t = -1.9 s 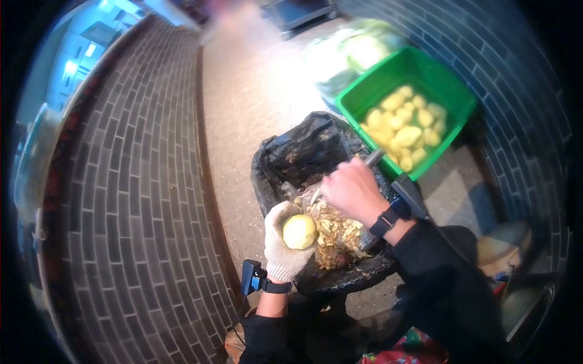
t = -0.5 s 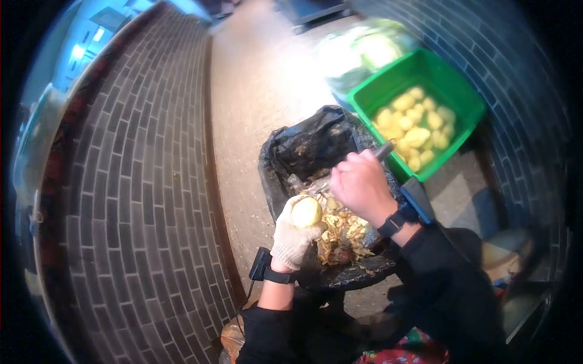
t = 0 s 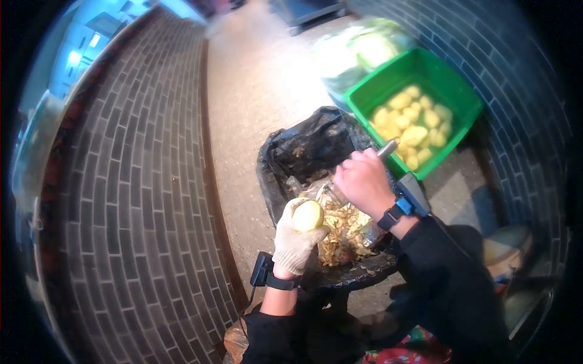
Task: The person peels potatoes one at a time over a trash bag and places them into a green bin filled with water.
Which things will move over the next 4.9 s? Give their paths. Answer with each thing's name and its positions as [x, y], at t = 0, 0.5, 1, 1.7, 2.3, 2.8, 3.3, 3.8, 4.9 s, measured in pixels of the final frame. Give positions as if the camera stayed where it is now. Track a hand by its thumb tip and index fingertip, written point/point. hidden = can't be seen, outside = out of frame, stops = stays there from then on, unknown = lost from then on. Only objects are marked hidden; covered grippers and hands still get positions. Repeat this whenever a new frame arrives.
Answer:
peeled yellow potato: [308, 216] [309, 217] [311, 215] [311, 222] [282, 207] [323, 210] [317, 207] [306, 217] [269, 233]
metal vegetable peeler: [361, 166] [361, 166] [366, 162] [337, 176] [357, 181] [354, 178] [361, 169] [347, 188] [293, 224]
left hand: [328, 229]/[309, 202] [327, 235]/[311, 198] [329, 231]/[316, 200] [315, 228]/[305, 207] [282, 204]/[276, 191] [306, 195]/[322, 193] [339, 216]/[324, 195] [321, 222]/[318, 208] [288, 249]/[272, 223]
right hand: [337, 170]/[347, 182] [336, 165]/[346, 178] [338, 164]/[349, 177] [318, 186]/[330, 197] [337, 178]/[348, 186] [337, 172]/[346, 184] [342, 162]/[353, 175] [325, 186]/[337, 190] [387, 166]/[391, 77]

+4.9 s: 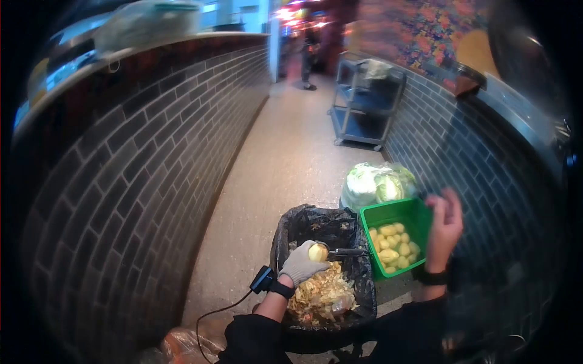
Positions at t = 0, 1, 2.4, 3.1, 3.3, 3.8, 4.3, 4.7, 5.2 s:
peeled yellow potato: [318, 253] [330, 247] [341, 265] [343, 263] [344, 255] stops
metal vegetable peeler: [339, 252] [362, 241] [370, 249] [368, 248] [379, 244] stops
left hand: [330, 265]/[319, 249] [338, 258]/[336, 240] [344, 272]/[344, 255] [345, 270]/[348, 250] [346, 265]/[351, 244] [347, 255]/[352, 240] [348, 255]/[353, 239] [348, 263]/[350, 246] [349, 262]/[351, 243]
right hand: [432, 206]/[434, 196] [359, 242]/[363, 250] [359, 248]/[360, 254] [361, 245]/[363, 253] [371, 238]/[372, 246] stops

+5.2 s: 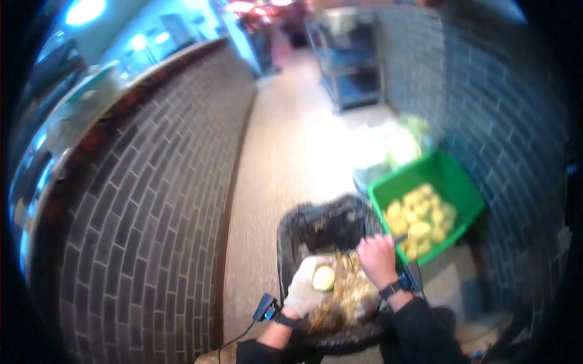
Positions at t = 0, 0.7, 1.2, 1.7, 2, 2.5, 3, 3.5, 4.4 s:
peeled yellow potato: [323, 278] [313, 262] [340, 266] [351, 282] [302, 258] [329, 156] hidden hidden hidden
metal vegetable peeler: [377, 248] [386, 267] [385, 249] [387, 253] [373, 267] [404, 256] [434, 259] [417, 264] [354, 298]
left hand: [333, 285]/[330, 262] [317, 268]/[315, 250] [355, 283]/[344, 252] [356, 295]/[358, 271] [315, 274]/[303, 242] [356, 175]/[324, 142] [430, 248]/[422, 240] [421, 236]/[416, 228] unknown
right hand: [359, 244]/[364, 253] [381, 250]/[378, 272] [375, 245]/[378, 255] [370, 257]/[376, 263] [366, 268]/[375, 276] [403, 252]/[398, 265] [422, 249]/[419, 262] [420, 243]/[413, 259] [342, 304]/[351, 298]

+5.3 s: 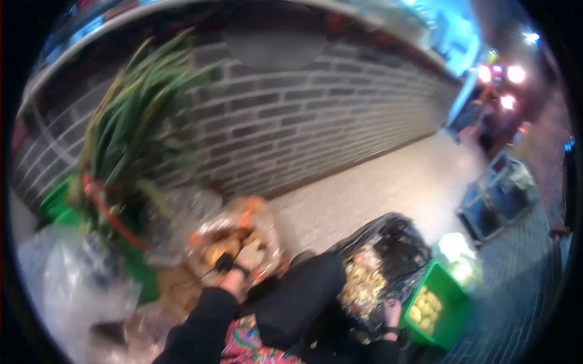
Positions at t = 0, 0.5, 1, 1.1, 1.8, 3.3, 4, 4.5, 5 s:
metal vegetable peeler: [386, 307] [389, 294] [393, 291] [394, 290] [397, 293] [389, 296] [397, 290] [420, 288] [421, 270]
brown-skinned potato: hidden hidden hidden hidden hidden hidden hidden [427, 224] [415, 252]
right hand: [383, 301]/[387, 302] [381, 292]/[387, 293] [388, 290]/[394, 288] [390, 291]/[395, 288] [391, 292]/[397, 290] [383, 294]/[388, 293] [390, 292]/[394, 290] [424, 277]/[420, 276] [423, 272]/[420, 274]

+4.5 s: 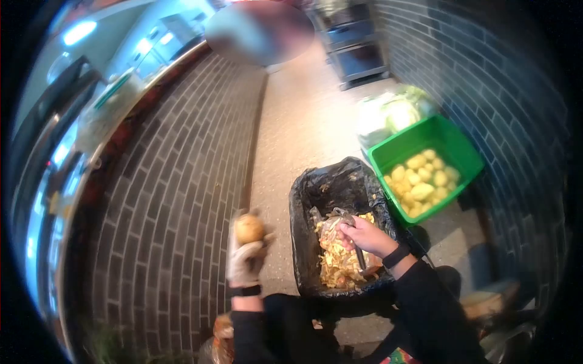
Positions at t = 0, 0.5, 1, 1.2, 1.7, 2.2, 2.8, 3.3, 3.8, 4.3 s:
metal vegetable peeler: [353, 237] [342, 211] [318, 219] [311, 232] [322, 213] [313, 230] [320, 219] [317, 219] [324, 211] [323, 214]
brown-skinned potato: [249, 229] [319, 208] [301, 215] [294, 210] [303, 213] [298, 211] [304, 213] [303, 216] [302, 214] [308, 217]
left hand: [254, 244]/[241, 214] [304, 196]/[319, 197] [283, 203]/[295, 203] [276, 201]/[289, 199] [293, 202]/[299, 197] [287, 200]/[294, 199] [296, 202]/[302, 203] [292, 205]/[298, 204] [288, 201]/[303, 203] [299, 202]/[309, 203]
right hand: [340, 228]/[338, 230] [344, 212]/[346, 214] [318, 225]/[321, 229] [310, 235]/[313, 239] [324, 216]/[327, 220] [313, 235]/[317, 236] [323, 221]/[326, 227] [318, 224]/[322, 227] [325, 216]/[329, 220] [323, 218]/[327, 222]

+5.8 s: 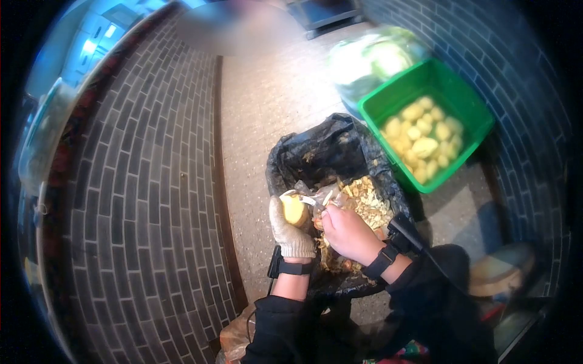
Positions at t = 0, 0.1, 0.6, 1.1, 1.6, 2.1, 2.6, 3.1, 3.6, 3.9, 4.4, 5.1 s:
metal vegetable peeler: [322, 207] [321, 207] [311, 230] [324, 206] [308, 234] [327, 204] [311, 231] [324, 204] [308, 234] [318, 213] [314, 223] [319, 211]
brown-skinned potato: [293, 208] [295, 209] [286, 202] [293, 210] [282, 207] [286, 204] [288, 201] [293, 208] [284, 208] [282, 205] [287, 215] [294, 210]
left hand: [270, 199]/[291, 194] [273, 199]/[290, 194] [257, 198]/[284, 190] [265, 201]/[290, 194] [255, 204]/[276, 196] [259, 197]/[285, 193] [264, 198]/[278, 190] [261, 199]/[286, 190] [255, 202]/[282, 193] [253, 198]/[282, 191] [256, 207]/[283, 197] [264, 199]/[291, 194]
right hand: [323, 215]/[329, 221] [321, 218]/[328, 223] [312, 236]/[319, 240] [324, 213]/[328, 217] [310, 239]/[317, 243] [328, 212]/[333, 217] [313, 235]/[319, 240] [325, 211]/[332, 216] [309, 243]/[318, 244] [322, 220]/[330, 224] [314, 234]/[323, 234] [321, 219]/[329, 221]

